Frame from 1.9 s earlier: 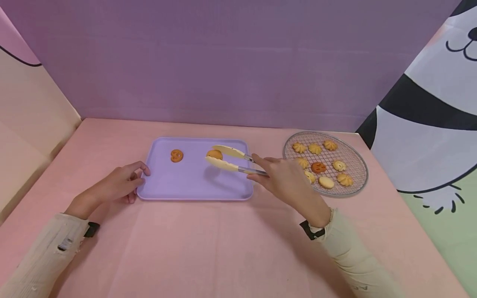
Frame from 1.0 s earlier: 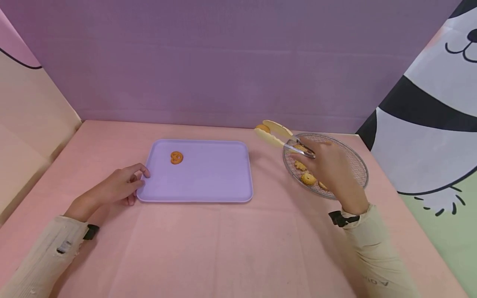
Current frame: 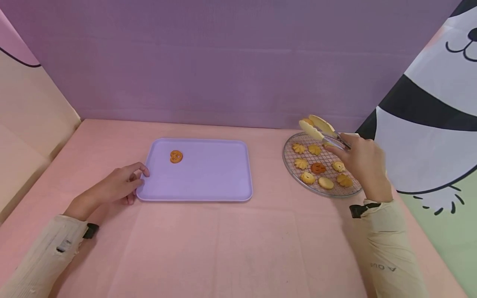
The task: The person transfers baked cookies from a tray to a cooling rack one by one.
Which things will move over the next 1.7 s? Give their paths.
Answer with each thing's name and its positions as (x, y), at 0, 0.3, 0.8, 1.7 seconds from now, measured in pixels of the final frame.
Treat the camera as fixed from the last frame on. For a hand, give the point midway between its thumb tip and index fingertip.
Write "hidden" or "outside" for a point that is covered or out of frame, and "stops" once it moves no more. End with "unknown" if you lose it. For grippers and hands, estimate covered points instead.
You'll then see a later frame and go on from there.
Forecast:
metal tongs with pale yellow tips: (330, 137) (333, 143) (332, 147) hidden
golden round cookie: (307, 123) (312, 131) (311, 136) hidden
right hand: (337, 143) (341, 148) (340, 153) unknown

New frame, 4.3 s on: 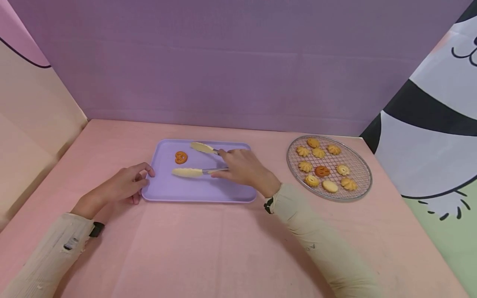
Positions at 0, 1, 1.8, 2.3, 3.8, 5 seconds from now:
metal tongs with pale yellow tips: (211, 161) (206, 158) (209, 158) (224, 158) (283, 170) (349, 169)
orange-brown pretzel-shaped cookie: (181, 157) (182, 154) (185, 155) (197, 154) (250, 158) (319, 150)
right hand: (227, 165) (220, 160) (222, 160) (237, 162) (296, 176) (358, 177)

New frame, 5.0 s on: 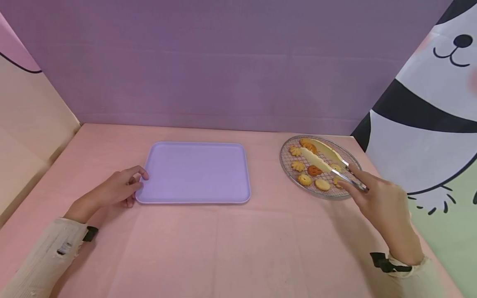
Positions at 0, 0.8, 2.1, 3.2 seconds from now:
metal tongs with pale yellow tips: (339, 167) (366, 169) (368, 173) hidden
orange-brown pretzel-shaped cookie: (310, 149) (342, 151) (345, 160) (343, 160)
right hand: (348, 174) (372, 172) (376, 178) unknown

